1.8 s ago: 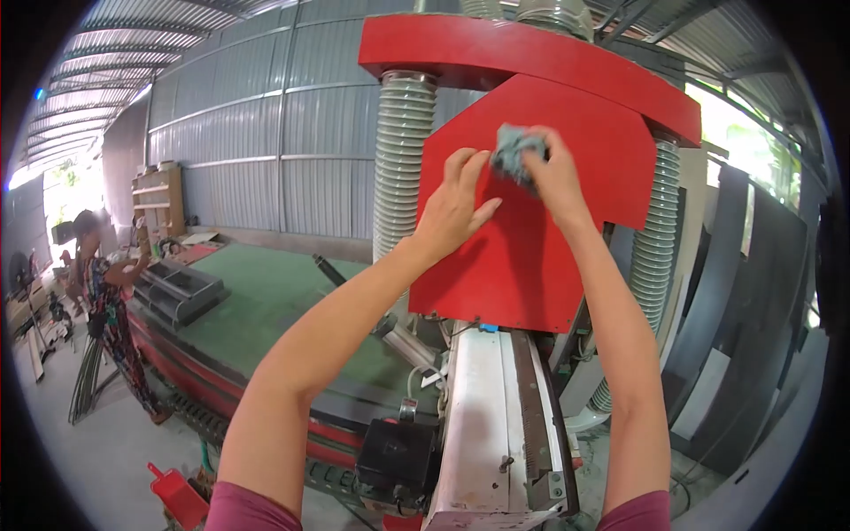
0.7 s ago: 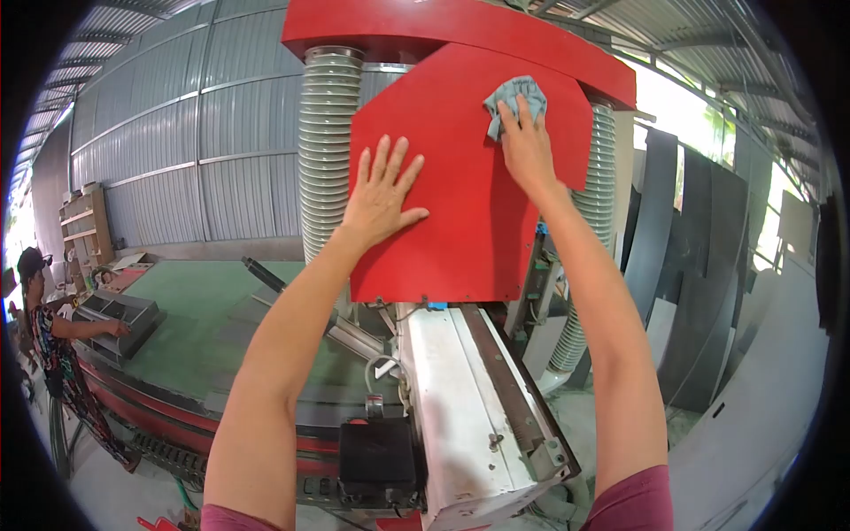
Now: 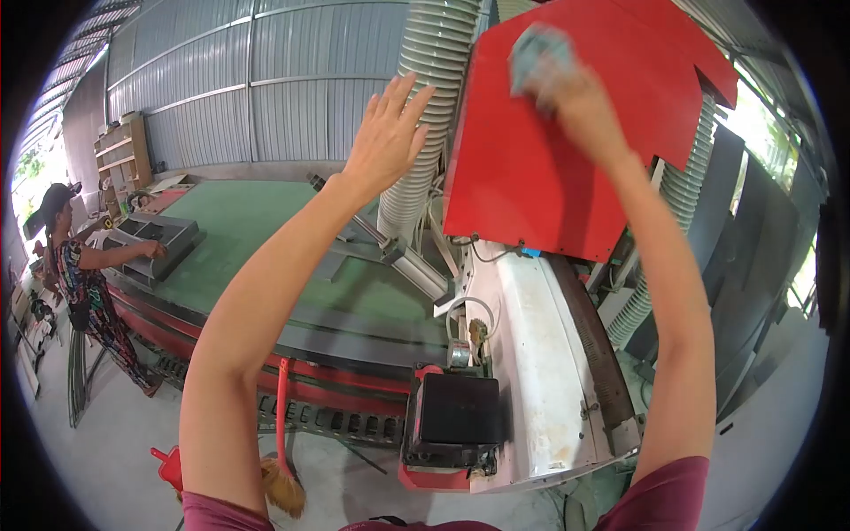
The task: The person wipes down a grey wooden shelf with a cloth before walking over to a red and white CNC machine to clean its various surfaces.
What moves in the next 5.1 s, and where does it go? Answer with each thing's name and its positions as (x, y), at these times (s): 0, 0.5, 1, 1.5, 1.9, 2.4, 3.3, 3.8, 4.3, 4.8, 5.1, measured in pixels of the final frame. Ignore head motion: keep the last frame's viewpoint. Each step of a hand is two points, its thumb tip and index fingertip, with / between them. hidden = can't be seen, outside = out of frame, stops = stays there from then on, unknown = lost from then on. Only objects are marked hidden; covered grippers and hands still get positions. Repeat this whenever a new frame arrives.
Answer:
light blue-grey cloth: (541, 60) (570, 220) (653, 63) (615, 169) (684, 118) (649, 174) (532, 308) (513, 400) outside outside outside
left hand: (425, 125)/(432, 86) (559, 145)/(564, 106) (561, 152)/(569, 114) stops
right hand: (559, 105)/(537, 83) (585, 247)/(568, 235) (646, 96)/(642, 63) (622, 203)/(611, 182) (670, 129)/(677, 109) unknown

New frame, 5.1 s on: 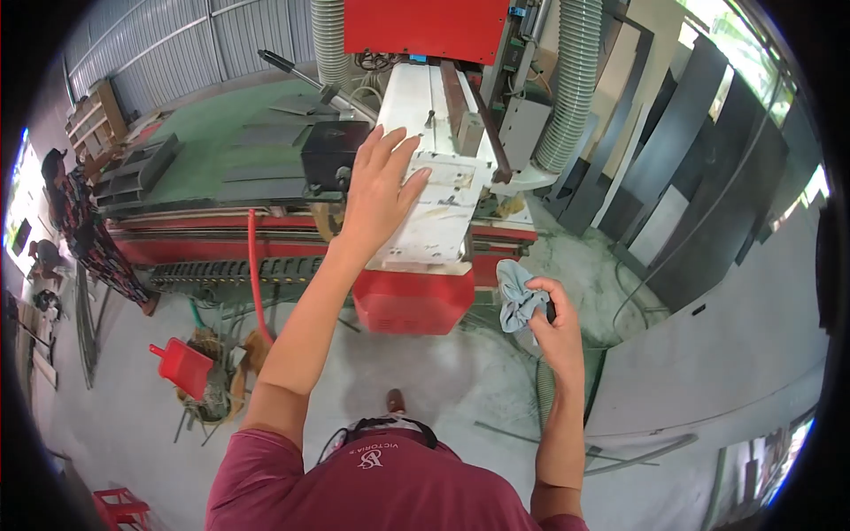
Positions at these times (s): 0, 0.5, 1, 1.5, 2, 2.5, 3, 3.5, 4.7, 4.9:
light blue-grey cloth: (519, 296) (547, 157) (469, 75) (488, 114) (535, 138) (467, 112) (476, 196) (480, 126) (485, 268) (479, 278)
left hand: (417, 171)/(413, 139) (413, 171)/(419, 138) (422, 164)/(418, 139) (421, 149)/(417, 141) (421, 148)/(417, 143) (414, 149)/(414, 142) (416, 152)/(413, 142) (418, 152)/(408, 142) (487, 288)/(443, 245) (494, 295)/(475, 271)
right hand: (535, 309)/(532, 286) (563, 168)/(558, 150) (479, 78)/(473, 65) (505, 115)/(489, 102) (548, 141)/(542, 122) (466, 113)/(464, 104) (475, 192)/(476, 166) (480, 132)/(480, 116) (490, 268)/(475, 259) (489, 293)/(471, 284)

